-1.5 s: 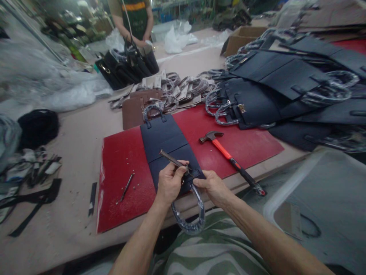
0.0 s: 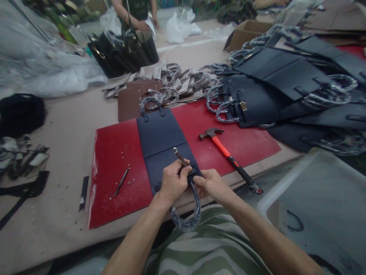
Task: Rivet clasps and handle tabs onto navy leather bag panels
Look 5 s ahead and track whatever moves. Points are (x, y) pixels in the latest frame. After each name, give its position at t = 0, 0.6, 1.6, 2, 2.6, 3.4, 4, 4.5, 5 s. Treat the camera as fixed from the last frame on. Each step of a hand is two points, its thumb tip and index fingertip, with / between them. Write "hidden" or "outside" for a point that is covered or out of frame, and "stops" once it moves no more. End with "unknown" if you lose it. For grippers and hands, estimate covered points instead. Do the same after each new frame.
orange-handled claw hammer: (226, 154) (228, 154) (307, 156) (247, 157) (229, 152) stops
two-pronged metal punch: (182, 159) (192, 167) (195, 167) (196, 166) (182, 160) (116, 158) stops
left hand: (188, 167)/(191, 164) (194, 173)/(196, 171) (195, 173)/(197, 174) (196, 173)/(197, 174) (186, 165)/(189, 164) (154, 178)/(153, 174) (153, 196)/(164, 190) (155, 196)/(165, 189) (152, 197)/(160, 188)
right hand: (193, 179)/(194, 184) (228, 165)/(228, 162) (297, 184)/(297, 191) (249, 167)/(255, 176) (196, 179)/(192, 168) (193, 177)/(186, 173) (190, 183)/(190, 182) (207, 178)/(202, 172) (202, 190)/(193, 196)

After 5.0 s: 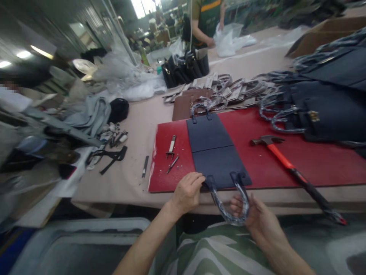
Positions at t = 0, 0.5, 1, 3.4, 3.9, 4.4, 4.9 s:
two-pronged metal punch: (172, 147) (172, 147) (175, 145) (138, 158) stops
flat dark steel chisel: (145, 167) hidden hidden (157, 159) (196, 172) (203, 171) (202, 171)
left hand: (196, 184)/(204, 179) (164, 151)/(163, 152) (178, 147)/(176, 149) (161, 160)/(159, 158) (202, 169)/(197, 166) (209, 171)/(203, 167) (210, 172)/(206, 170)
right hand: (244, 194)/(235, 196) (239, 196)/(236, 195) (236, 193)/(228, 202) (220, 185)/(213, 190) (220, 185)/(211, 185) (225, 183)/(214, 186) (221, 188)/(218, 205)

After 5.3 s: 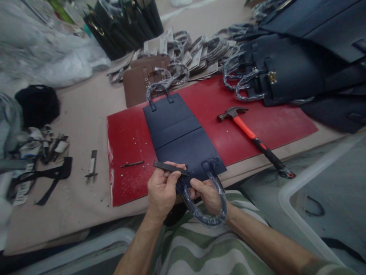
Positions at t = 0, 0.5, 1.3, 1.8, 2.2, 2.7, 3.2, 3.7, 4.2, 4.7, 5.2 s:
orange-handled claw hammer: (252, 135) (252, 135) (252, 135) (252, 135) (254, 137) (262, 146) (282, 182) (245, 142) (248, 145) stops
flat dark steel chisel: (171, 168) (170, 169) (174, 173) (180, 178) (182, 178) (183, 178) (183, 175) (181, 175) (174, 171) (183, 171) (188, 174)
left hand: (178, 169)/(176, 166) (178, 170)/(176, 166) (180, 172)/(182, 169) (185, 176)/(187, 172) (186, 176)/(188, 172) (187, 176)/(189, 172) (187, 176)/(189, 173) (186, 175)/(188, 172) (182, 172)/(185, 169) (187, 171)/(190, 168) (192, 173)/(194, 170)
right hand: (191, 178)/(191, 197) (190, 179)/(191, 197) (185, 179)/(185, 195) (214, 194)/(217, 203) (249, 144)/(253, 138) (253, 141)/(252, 150) (257, 193)/(260, 198) (242, 144)/(244, 145) (216, 175)/(210, 180) (210, 172)/(207, 178) (212, 174)/(208, 179)

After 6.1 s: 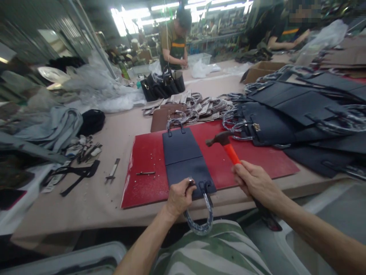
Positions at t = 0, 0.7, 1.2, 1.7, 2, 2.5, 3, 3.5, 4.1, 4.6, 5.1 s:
orange-handled claw hammer: (238, 164) (237, 172) (234, 163) (234, 163) (234, 163) (234, 163) (234, 163) (234, 163) (234, 163) (234, 163) (233, 168)
flat dark steel chisel: (191, 182) (192, 179) (191, 181) (159, 161) (120, 175) (112, 182) (105, 188) stops
thin round hole punch: (146, 173) (146, 173) (146, 173) (146, 173) (146, 173) (146, 173) (147, 171) (156, 168) (185, 173) (187, 173) (189, 174)
left hand: (193, 185)/(195, 183) (194, 185)/(195, 184) (193, 185)/(195, 183) (164, 162)/(163, 162) (123, 175)/(125, 179) (113, 177)/(115, 177) (141, 175)/(146, 174) (159, 168)/(159, 166) (186, 175)/(190, 177) (188, 176)/(192, 178) (189, 177)/(192, 178)
right hand: (233, 166)/(236, 175) (232, 178)/(241, 186) (206, 185)/(204, 168) (199, 190)/(195, 172) (197, 186)/(194, 169) (195, 184)/(193, 168) (196, 190)/(193, 170) (196, 191)/(193, 171) (195, 190)/(192, 171) (195, 192)/(192, 173) (233, 171)/(234, 170)

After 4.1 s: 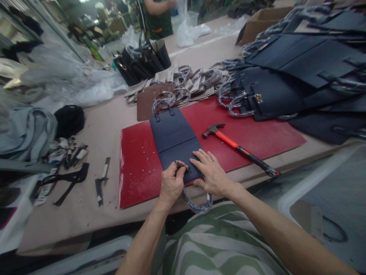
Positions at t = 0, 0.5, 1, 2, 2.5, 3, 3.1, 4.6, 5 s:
orange-handled claw hammer: (235, 145) (235, 145) (234, 151) (236, 170) (232, 153) stops
flat dark steel chisel: (99, 192) (99, 192) (99, 192) (99, 192) (99, 192) (99, 192) (99, 192) (99, 192) (96, 184)
thin round hole punch: (181, 165) (183, 165) (186, 165) (187, 167) (187, 167) (152, 160) (136, 161) hidden hidden
left hand: (183, 167)/(187, 168) (185, 168)/(189, 169) (186, 168)/(190, 169) (186, 169)/(190, 170) (188, 170)/(191, 170) (151, 157)/(152, 157) (136, 157)/(136, 157) (102, 178)/(99, 179) (104, 175)/(100, 181)
right hand: (195, 180)/(190, 161) (195, 182)/(190, 162) (234, 155)/(235, 153) (229, 172)/(238, 178) (208, 163)/(207, 151) (196, 181)/(190, 162) (196, 180)/(190, 162) (191, 175)/(188, 160) (193, 179)/(189, 161)

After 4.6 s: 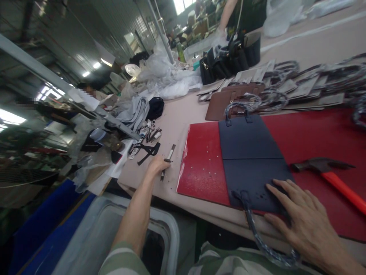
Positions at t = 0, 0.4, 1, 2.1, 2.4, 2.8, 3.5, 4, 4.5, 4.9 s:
navy leather bag panel with handles: (254, 160) (254, 160) (254, 160) (254, 160) (254, 160) (254, 160) (254, 172) (255, 168) (249, 167) (248, 167)
flat dark steel chisel: (164, 172) (167, 165) (232, 178) (238, 188) (239, 188) (240, 193) (245, 191) (241, 188) (237, 188) (237, 188)
left hand: (168, 162)/(165, 161) (174, 161)/(170, 164) (243, 181)/(235, 174) (249, 192)/(246, 188) (250, 192)/(249, 190) (251, 198)/(250, 194) (257, 195)/(251, 192) (253, 190)/(246, 186) (249, 192)/(244, 188) (249, 192)/(243, 188)
right hand: (268, 208)/(266, 186) (269, 214)/(267, 188) (266, 214)/(267, 189) (294, 224)/(298, 206) (294, 228)/(292, 213) (308, 245)/(306, 238) (271, 223)/(262, 224) (271, 223)/(269, 227) (265, 218)/(263, 222) (265, 217)/(262, 220)

